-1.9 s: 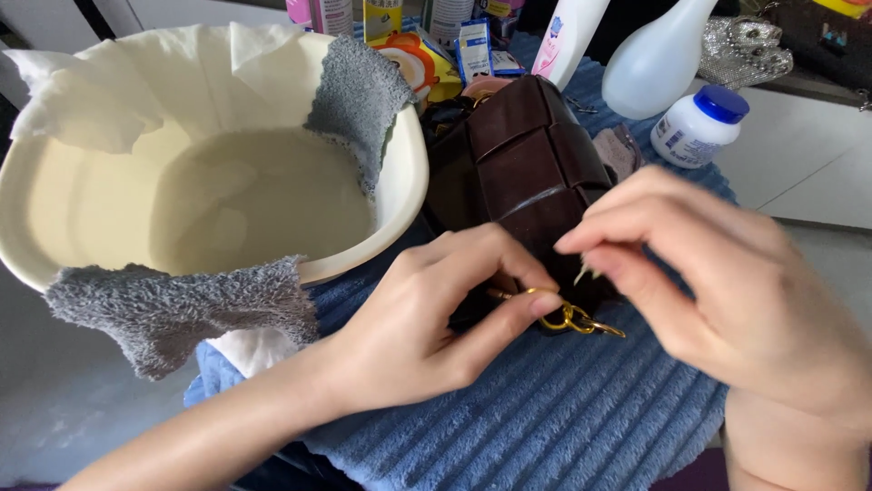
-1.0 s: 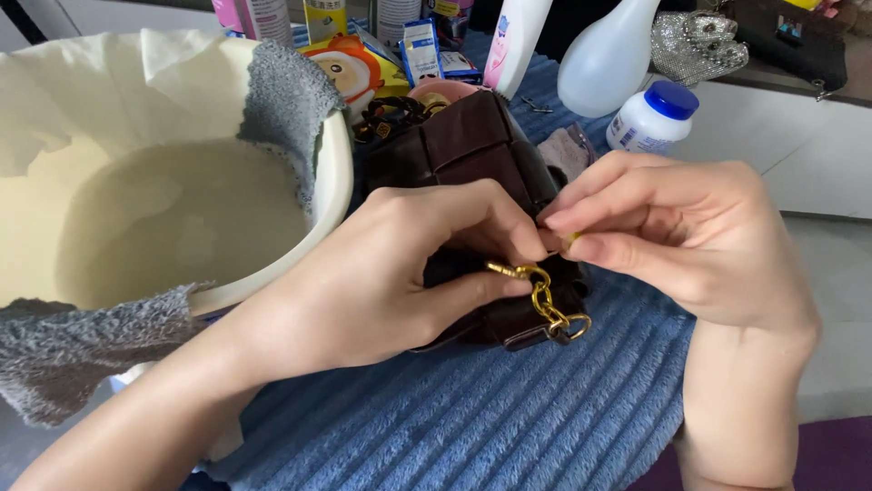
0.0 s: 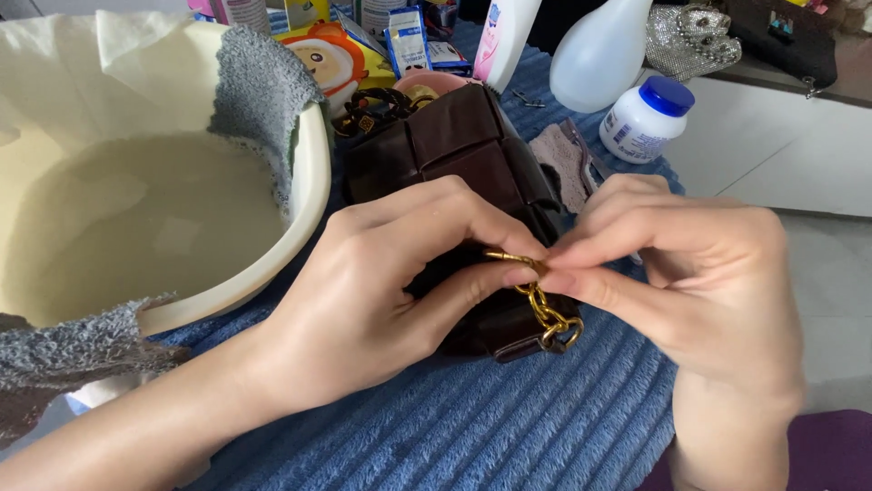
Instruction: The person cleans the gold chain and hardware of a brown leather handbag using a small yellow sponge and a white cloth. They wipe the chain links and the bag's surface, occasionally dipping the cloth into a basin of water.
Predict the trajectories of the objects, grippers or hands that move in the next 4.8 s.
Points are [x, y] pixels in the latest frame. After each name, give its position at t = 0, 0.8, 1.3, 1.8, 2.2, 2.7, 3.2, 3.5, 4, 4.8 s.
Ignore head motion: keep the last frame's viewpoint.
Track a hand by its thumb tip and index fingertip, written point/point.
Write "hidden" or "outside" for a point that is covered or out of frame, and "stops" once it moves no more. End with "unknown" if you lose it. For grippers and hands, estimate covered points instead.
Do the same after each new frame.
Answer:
brown leather handbag with gold chain: [456, 205] [456, 206] [452, 208] [445, 209] [441, 209] [431, 209] stops
small yellow sponge piece: [542, 270] [538, 275] [535, 279] [539, 276] [524, 287] [506, 302] [513, 317] [551, 257] [542, 257] [541, 270]
left hand: [515, 280]/[520, 260] [517, 281]/[529, 257] [513, 275]/[518, 256] [508, 275]/[514, 261] [496, 259]/[512, 240] [488, 269]/[508, 255] [498, 277]/[511, 264] [506, 275]/[511, 236] [507, 274]/[513, 246] [507, 272]/[501, 252]
right hand: [549, 294]/[568, 275] [552, 302]/[570, 291] [547, 302]/[572, 290] [530, 284]/[565, 286] [515, 282]/[516, 310] [520, 291]/[523, 329] [522, 307]/[525, 337] [554, 278]/[584, 252] [536, 280]/[561, 258] [546, 293]/[563, 268]

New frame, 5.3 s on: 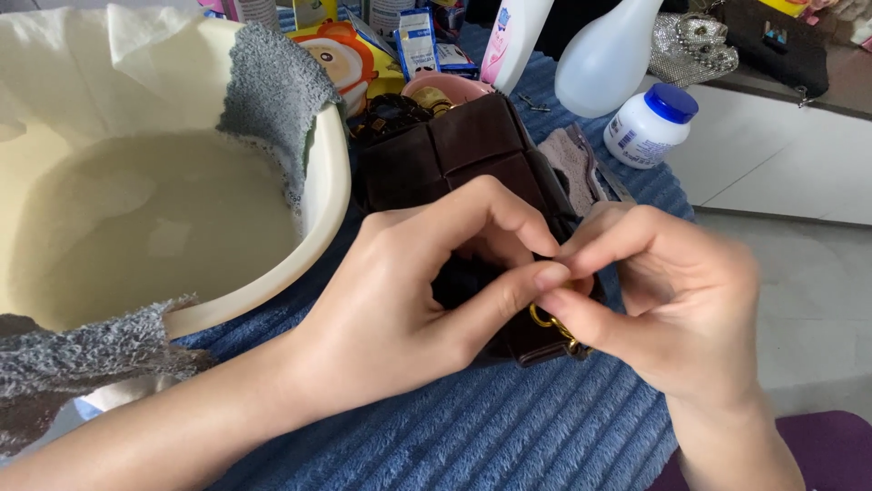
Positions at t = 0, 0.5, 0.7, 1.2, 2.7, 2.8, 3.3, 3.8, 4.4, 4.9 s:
brown leather handbag with gold chain: [474, 214] [478, 214] [485, 216] [481, 215] [479, 234] [476, 233] [474, 234] [472, 239] [474, 242] [493, 243]
small yellow sponge piece: hidden hidden hidden hidden [623, 268] [594, 267] [552, 293] [553, 298] [579, 279] hidden
left hand: [551, 283]/[544, 257] [540, 300]/[514, 282] [537, 306]/[520, 288] [525, 304]/[523, 292] [557, 285]/[545, 283] [557, 288]/[551, 286] [546, 266]/[538, 287] [548, 273]/[531, 307] [551, 271]/[525, 310] [561, 319]/[520, 352]
right hand: [550, 311]/[580, 278] [571, 286]/[598, 264] [565, 287]/[579, 268] [530, 297]/[550, 276] [604, 293]/[651, 285] [572, 285]/[631, 283] [541, 296]/[566, 315] [553, 304]/[574, 325] [580, 282]/[608, 300] [650, 170]/[665, 156]

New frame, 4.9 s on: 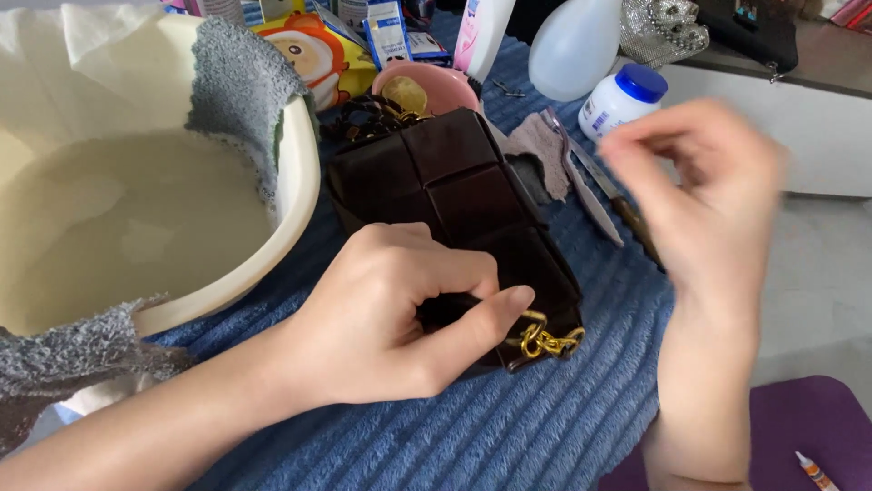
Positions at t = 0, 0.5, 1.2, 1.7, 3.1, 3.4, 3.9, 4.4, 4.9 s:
brown leather handbag with gold chain: [461, 232] [465, 237] [478, 253] stops
white cloth wipe: [25, 65] [25, 65] [25, 65] outside [100, 178] [137, 104] [178, 124] [197, 127] hidden
left hand: [514, 303]/[478, 337] [523, 313]/[473, 335] [195, 176]/[228, 118] outside [197, 124]/[93, 161] [180, 124]/[192, 116] [221, 138]/[161, 132] [228, 143]/[174, 143] [184, 143]/[211, 119]
right hand: [609, 152]/[622, 137] [567, 221]/[570, 224] [587, 144]/[597, 145] [572, 157]/[575, 159] [565, 168]/[566, 167] [566, 166]/[567, 171] [568, 167]/[567, 171] [576, 156]/[571, 160] [576, 155]/[568, 163]

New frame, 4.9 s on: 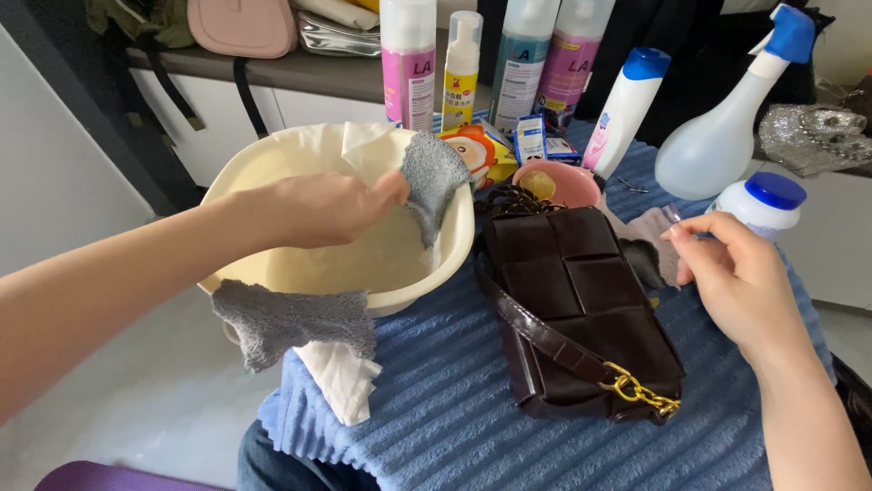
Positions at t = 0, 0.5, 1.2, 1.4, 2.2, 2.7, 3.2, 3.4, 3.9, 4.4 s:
brown leather handbag with gold chain: [578, 311] [578, 311] [578, 311] [578, 311] [578, 311] [578, 311] [555, 294] [556, 294] [549, 297] [548, 299]
white cloth wipe: hidden hidden [371, 151] [348, 150] [505, 219] [640, 279] [660, 231] [623, 264] [613, 319] [618, 309]
left hand: [372, 214]/[390, 199] [385, 233]/[399, 238] [345, 143]/[366, 144] [347, 196]/[348, 196] [323, 266]/[332, 210] [580, 370]/[564, 310] [612, 346]/[592, 313] [609, 337]/[595, 317] [590, 329]/[574, 308] [609, 334]/[587, 311]
right hand: [677, 237]/[669, 244] [518, 230]/[511, 206] [380, 177]/[351, 138] [355, 137]/[396, 153] [384, 193]/[395, 200] [603, 263]/[646, 259] [668, 196]/[679, 193] [613, 261]/[631, 212] [618, 344]/[647, 334] [610, 305]/[626, 300]

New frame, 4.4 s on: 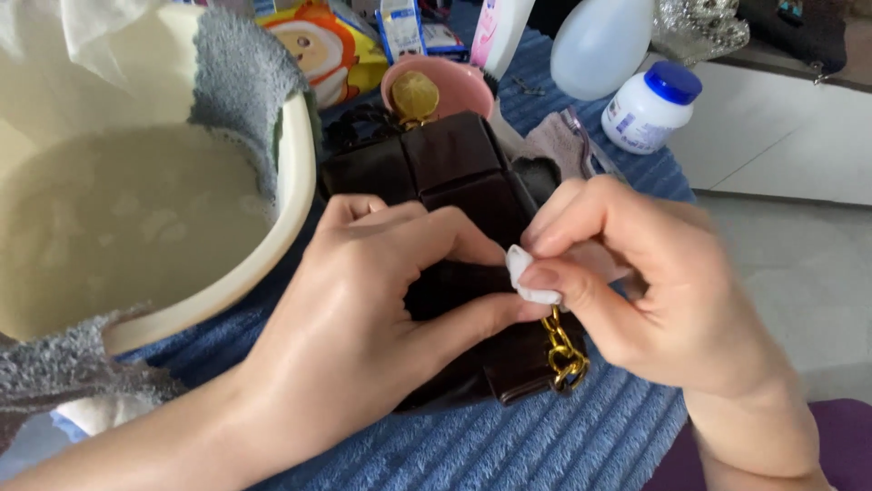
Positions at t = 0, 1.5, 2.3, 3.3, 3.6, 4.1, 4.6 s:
brown leather handbag with gold chain: [447, 256] [452, 262] [455, 258] [457, 269] [459, 268] [465, 275] [455, 270]
white cloth wipe: [538, 276] [625, 200] [559, 282] [555, 341] [583, 316] [587, 310] [572, 239]
left hand: [528, 319]/[497, 285] [528, 303]/[493, 281] [518, 292]/[506, 290] [535, 332]/[518, 300] [541, 358]/[541, 297] [532, 350]/[537, 304] [533, 324]/[521, 275]
right hand: [527, 269]/[548, 262] [658, 178]/[655, 143] [558, 262]/[547, 259] [547, 283]/[543, 280] [541, 293]/[551, 278] [551, 290]/[570, 270] [613, 205]/[581, 207]

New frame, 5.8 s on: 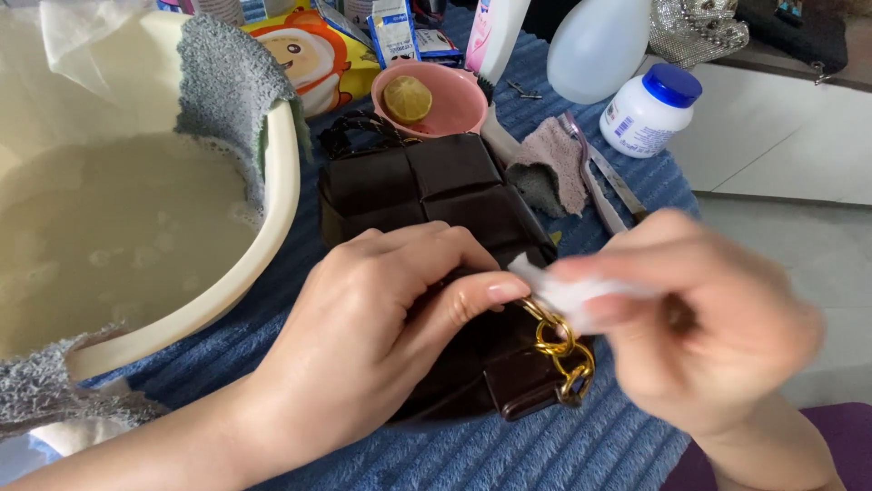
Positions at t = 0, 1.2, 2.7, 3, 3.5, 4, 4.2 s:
white cloth wipe: [572, 293] [538, 314] [585, 296] [581, 316] [582, 281] [556, 320] [563, 340]
left hand: [511, 288]/[496, 296] [499, 273]/[492, 276] [529, 335]/[518, 266] [542, 373]/[507, 315] [506, 305]/[477, 262] [495, 289]/[464, 258] [509, 313]/[475, 278]
right hand: [584, 285]/[585, 277] [533, 330]/[556, 295] [580, 290]/[545, 244] [564, 294]/[544, 286] [593, 257]/[616, 170] [527, 367]/[544, 296] [514, 373]/[569, 313]

